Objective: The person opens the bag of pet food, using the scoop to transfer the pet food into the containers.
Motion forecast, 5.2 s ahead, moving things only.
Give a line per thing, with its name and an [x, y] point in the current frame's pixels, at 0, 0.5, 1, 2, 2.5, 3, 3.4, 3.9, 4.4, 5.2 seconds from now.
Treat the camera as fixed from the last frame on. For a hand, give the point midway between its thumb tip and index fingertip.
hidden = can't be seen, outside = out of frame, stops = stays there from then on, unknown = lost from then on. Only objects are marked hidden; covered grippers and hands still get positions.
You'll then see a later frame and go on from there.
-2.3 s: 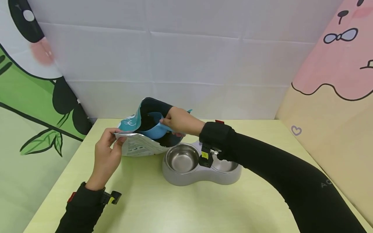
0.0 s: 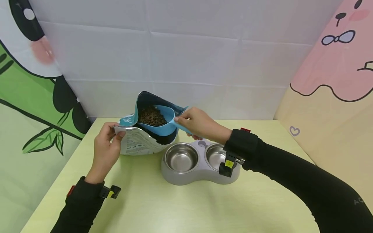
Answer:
blue plastic scoop: [163, 122] [164, 120] [164, 117] [168, 116] [168, 115] [172, 113] [184, 109] [200, 105] [211, 107] [226, 114]
right hand: [173, 126] [174, 124] [176, 122] [182, 119] [182, 118] [187, 117] [198, 112] [214, 109] [223, 112] [238, 121]

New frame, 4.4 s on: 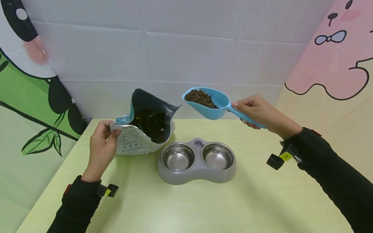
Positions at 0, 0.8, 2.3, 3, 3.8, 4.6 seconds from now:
blue plastic scoop: [214, 104] [228, 111] [241, 130] [242, 137] [240, 145] [239, 152]
right hand: [226, 109] [240, 118] [252, 135] [253, 141] [251, 149] [250, 153]

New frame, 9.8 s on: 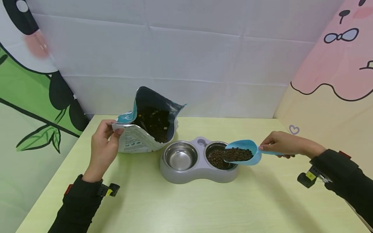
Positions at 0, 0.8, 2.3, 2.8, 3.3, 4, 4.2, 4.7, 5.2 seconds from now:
blue plastic scoop: [247, 152] [246, 150] [248, 144] [243, 141] [243, 141] [240, 133] [236, 130] [232, 122] [224, 118]
right hand: [253, 150] [252, 149] [253, 144] [249, 142] [251, 143] [250, 133] [248, 132] [250, 126] [244, 123]

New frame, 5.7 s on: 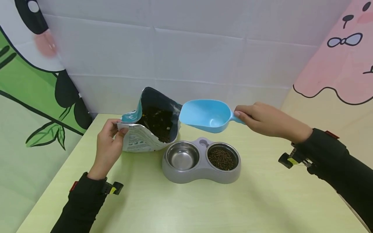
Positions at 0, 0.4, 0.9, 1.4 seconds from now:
blue plastic scoop: [211, 116] [202, 115] [194, 116] [188, 116]
right hand: [232, 120] [223, 118] [215, 119] [208, 119]

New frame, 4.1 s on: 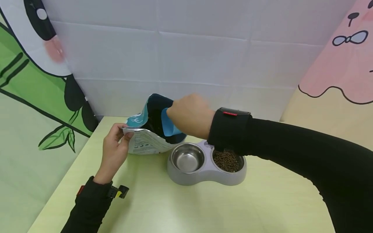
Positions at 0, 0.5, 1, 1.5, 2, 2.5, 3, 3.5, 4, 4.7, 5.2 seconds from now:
blue plastic scoop: [169, 124] [170, 134] [164, 144] [165, 144] [162, 141] [159, 141] [161, 141] [160, 141] [160, 139] [158, 136] [154, 135]
right hand: [179, 118] [172, 123] [162, 132] [162, 133] [163, 134] [160, 135] [159, 137] [157, 139] [158, 139] [160, 140] [156, 139]

